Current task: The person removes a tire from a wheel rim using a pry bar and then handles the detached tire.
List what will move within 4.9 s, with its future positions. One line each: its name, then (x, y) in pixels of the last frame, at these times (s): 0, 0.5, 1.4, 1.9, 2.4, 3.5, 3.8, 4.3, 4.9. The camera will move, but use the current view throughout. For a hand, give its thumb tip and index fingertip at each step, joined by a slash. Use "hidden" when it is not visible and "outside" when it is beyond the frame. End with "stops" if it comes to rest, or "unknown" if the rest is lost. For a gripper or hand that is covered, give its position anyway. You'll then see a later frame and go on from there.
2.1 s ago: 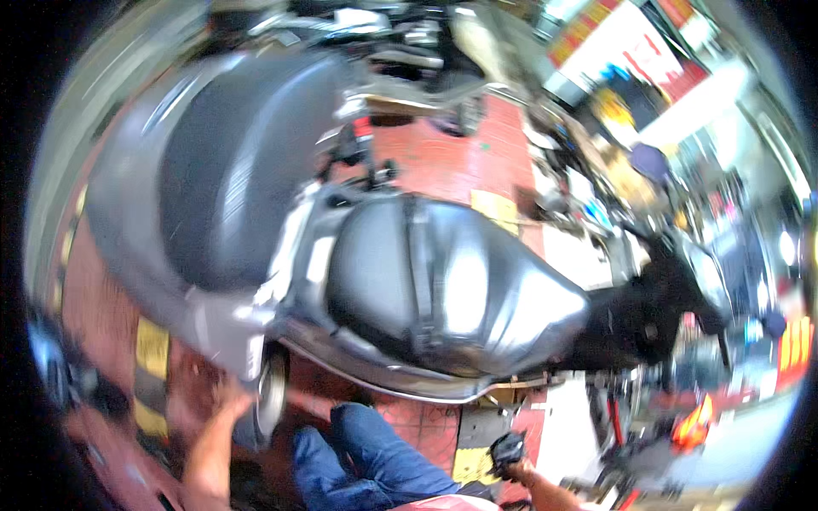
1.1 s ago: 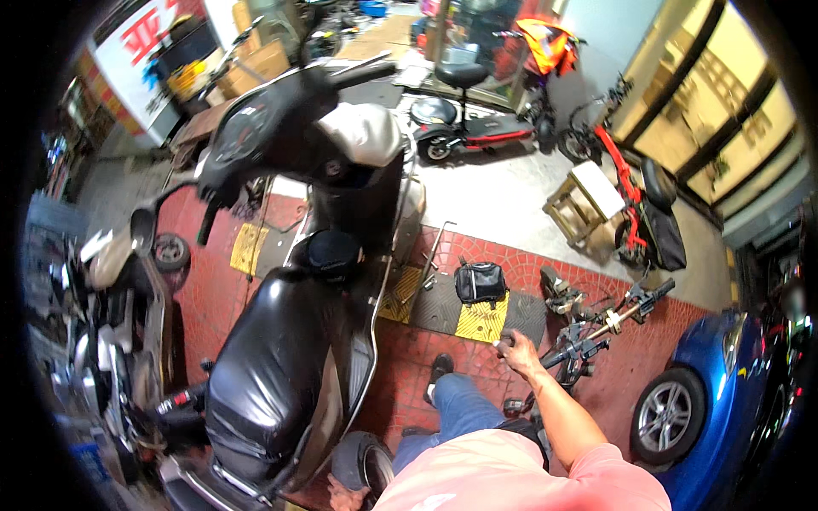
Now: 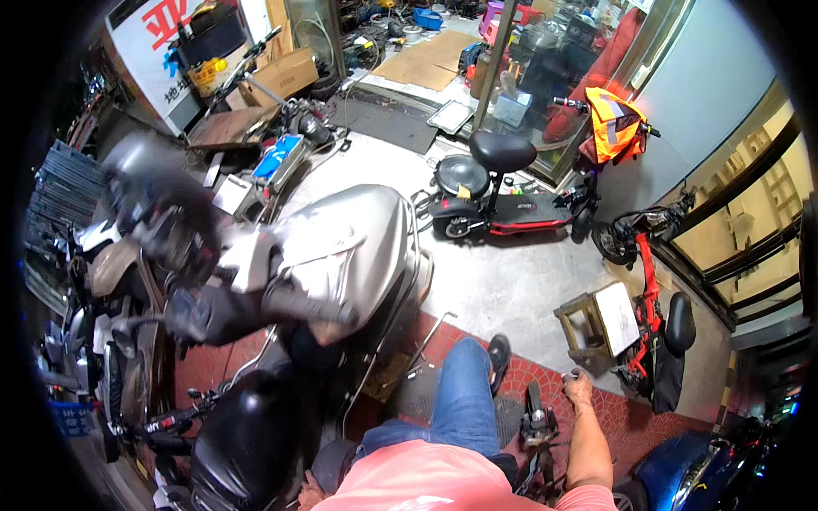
scooter wheel with black tire and silver rim: (335, 466) (370, 430) (449, 326) (457, 256) (386, 179) (349, 182) stops
left hand: (336, 490)/(297, 469) (399, 449)/(339, 434) (491, 296)/(436, 319) (468, 203)/(418, 239) (369, 133)/(342, 166) (418, 110)/(422, 112) (400, 101)/(401, 100) (379, 70)/(384, 77) (349, 44)/(349, 48)
right hand: (564, 375)/(574, 370) (568, 237)/(572, 235) (508, 90)/(511, 88) (431, 70)/(431, 70) (398, 33)/(398, 34) (370, 27)/(370, 30) (405, 23)/(406, 26) (425, 29)/(428, 31) (433, 19)/(435, 21)

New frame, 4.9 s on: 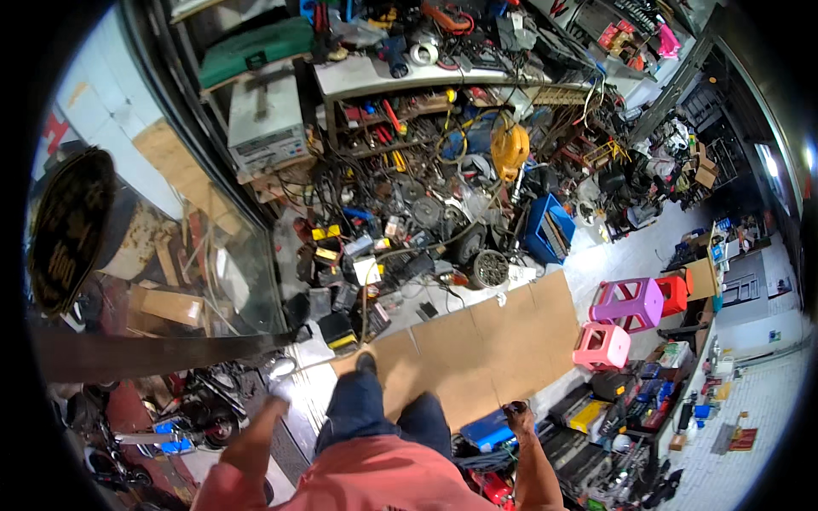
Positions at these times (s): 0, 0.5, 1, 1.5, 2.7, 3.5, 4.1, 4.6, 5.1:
steel pry bar: hidden hidden hidden hidden (436, 174) (459, 222) (479, 267) (344, 429) outside
long yellow-handled screwdriver: hidden (412, 155) (412, 155) (412, 155) (412, 155) (421, 139) (491, 273) (362, 414) outside
left hand: (296, 399)/(295, 400) (353, 94)/(347, 86) (327, 90)/(335, 81) (309, 98)/(321, 79) (319, 95)/(327, 85) (338, 89)/(342, 81) (419, 159)/(411, 172) (350, 411)/(358, 406) outside
right hand: (512, 409)/(518, 404) (518, 299)/(525, 300) (450, 96)/(450, 86) (448, 88)/(447, 88) (446, 198)/(448, 206) (417, 141)/(423, 143) (508, 280)/(511, 279) (380, 446)/(378, 426) (270, 425)/(274, 430)

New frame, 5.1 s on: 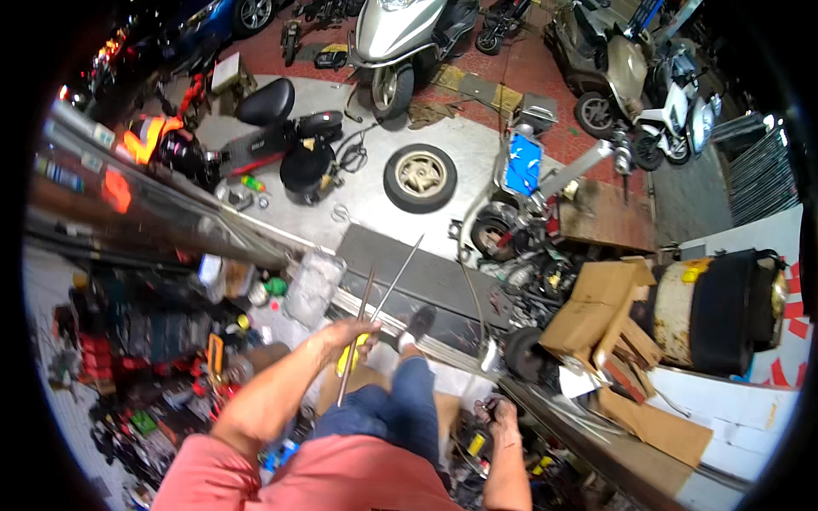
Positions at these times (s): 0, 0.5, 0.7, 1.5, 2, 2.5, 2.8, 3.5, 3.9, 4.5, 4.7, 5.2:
steel pry bar: (357, 335) (375, 188) (386, 153) (382, 138) (372, 145) (373, 145) (373, 143) (373, 143) (372, 144) (372, 143) (370, 140) (368, 137)
long yellow-handled screwdriver: (367, 326) (381, 167) (389, 140) (381, 138) (364, 144) (366, 144) (368, 144) (372, 147) (370, 151) (369, 148) (368, 148) (369, 140)
small metal valve tool: (488, 409) (454, 182) (435, 161) (423, 172) hidden hidden hidden hidden hidden hidden hidden hidden
left hand: (384, 320)/(379, 328) (389, 170)/(387, 179) (399, 137)/(396, 147) (388, 119)/(387, 124) (368, 120)/(370, 124) (370, 122)/(372, 126) (368, 121)/(372, 125) (368, 123)/(372, 128) (369, 125)/(374, 131) (375, 124)/(375, 129) stops
right hand: (499, 388)/(493, 391) (459, 185)/(456, 172) (439, 163)/(436, 154) (423, 170)/(423, 171) (417, 166)/(420, 165) (416, 169)/(419, 167) (413, 170)/(417, 167) (416, 170)/(421, 167) (417, 165)/(420, 164) (409, 168)/(413, 170) stops

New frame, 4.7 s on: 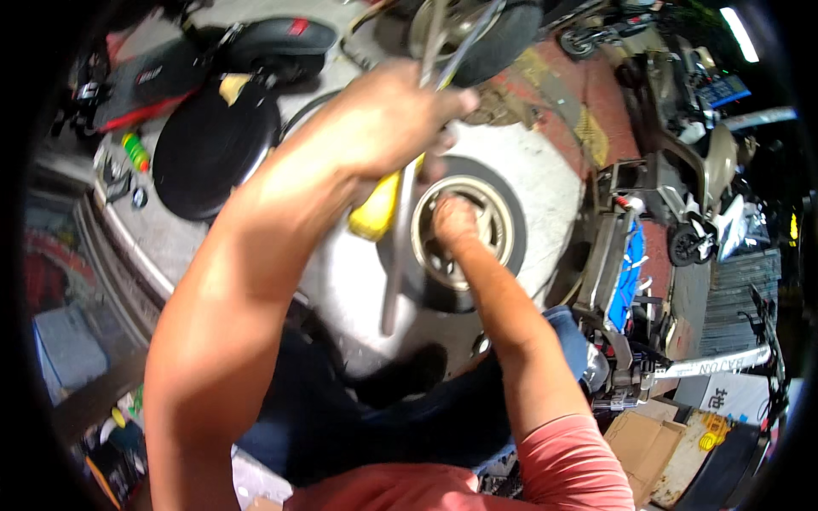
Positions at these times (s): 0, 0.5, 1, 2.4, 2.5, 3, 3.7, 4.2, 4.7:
steel pry bar: (413, 147) (410, 127) (399, 128) (404, 144) (407, 144) (417, 141) (434, 151) (441, 142) (475, 134)
long yellow-handled screwdriver: (396, 179) (410, 152) (400, 153) (391, 169) (393, 170) (396, 176) (412, 178) (418, 177) (453, 169)
left hand: (481, 101)/(453, 118) (468, 115)/(439, 128) (464, 118)/(437, 130) (465, 109)/(437, 125) (467, 108)/(439, 124) (474, 112)/(445, 127) (474, 107)/(456, 124) (484, 108)/(463, 128) (467, 144)/(467, 134)
right hand: (440, 209)/(442, 210) (436, 214)/(437, 214) (435, 217)/(437, 213) (445, 214)/(450, 215) (448, 214)/(451, 213) (439, 217)/(445, 204) (447, 209)/(458, 215) (461, 214)/(460, 209) (461, 210)/(457, 205)

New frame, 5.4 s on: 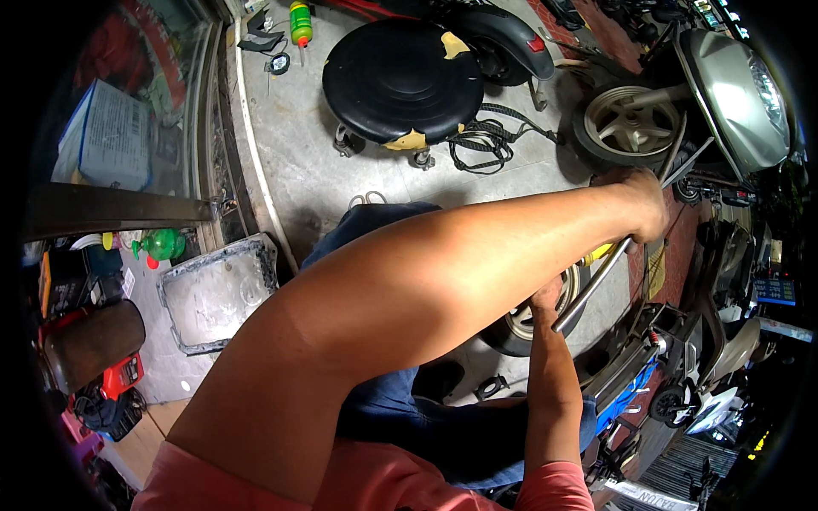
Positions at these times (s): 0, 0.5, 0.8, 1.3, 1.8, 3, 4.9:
steel pry bar: (636, 233) (639, 232) (639, 232) (646, 230) (577, 154) (695, 276) (487, 374)
long yellow-handled screwdriver: (602, 249) (602, 250) (602, 252) (607, 253) (588, 162) (690, 290) (480, 394)
left hand: (622, 242)/(626, 228) (620, 245)/(626, 230) (620, 242)/(625, 230) (632, 241)/(632, 224) (579, 209)/(545, 201) (718, 252)/(686, 226) (469, 191)/(468, 181)
right hand: (526, 270)/(538, 260) (523, 272)/(539, 258) (525, 271)/(539, 260) (541, 269)/(553, 260) (559, 190)/(562, 189) (670, 271)/(676, 251) outside

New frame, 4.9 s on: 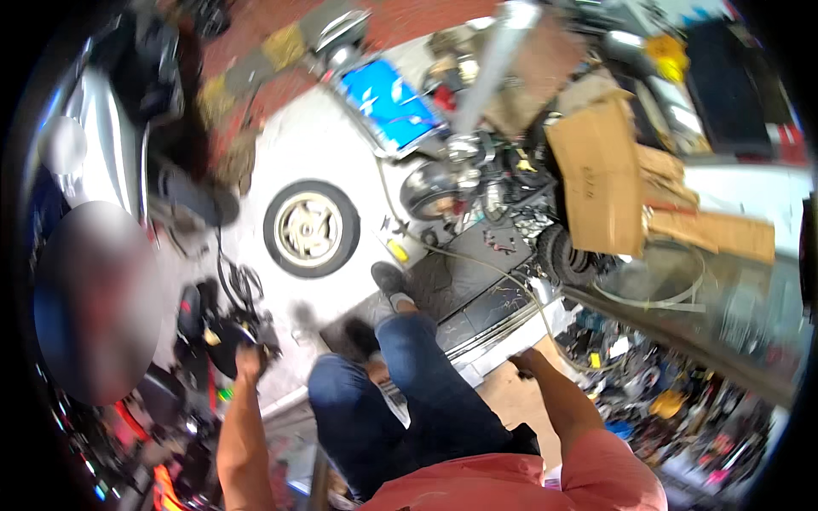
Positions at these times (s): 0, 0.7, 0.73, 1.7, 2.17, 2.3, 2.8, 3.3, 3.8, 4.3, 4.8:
dark metal tire bead breaker: hidden hidden hidden (626, 423) (613, 409) (614, 411) (637, 433) (627, 421) (608, 396) (454, 291) (386, 225)
left hand: (265, 344)/(262, 340) (450, 361)/(437, 357) (466, 367)/(451, 363) (612, 383)/(611, 378) (614, 435)/(610, 436) (611, 426)/(606, 427) (581, 459)/(574, 461) (492, 489)/(487, 488) (486, 480)/(493, 476) (367, 407)/(381, 394) (319, 268)/(334, 264)
right hand: (505, 356)/(516, 371) (494, 491)/(489, 493) (495, 488)/(491, 489) (590, 454)/(584, 455) (599, 403)/(591, 403) (600, 410)/(592, 412) (615, 435)/(613, 438) (638, 460)/(635, 464) (638, 429)/(642, 426) (509, 318)/(512, 309) (403, 252)/(406, 248)

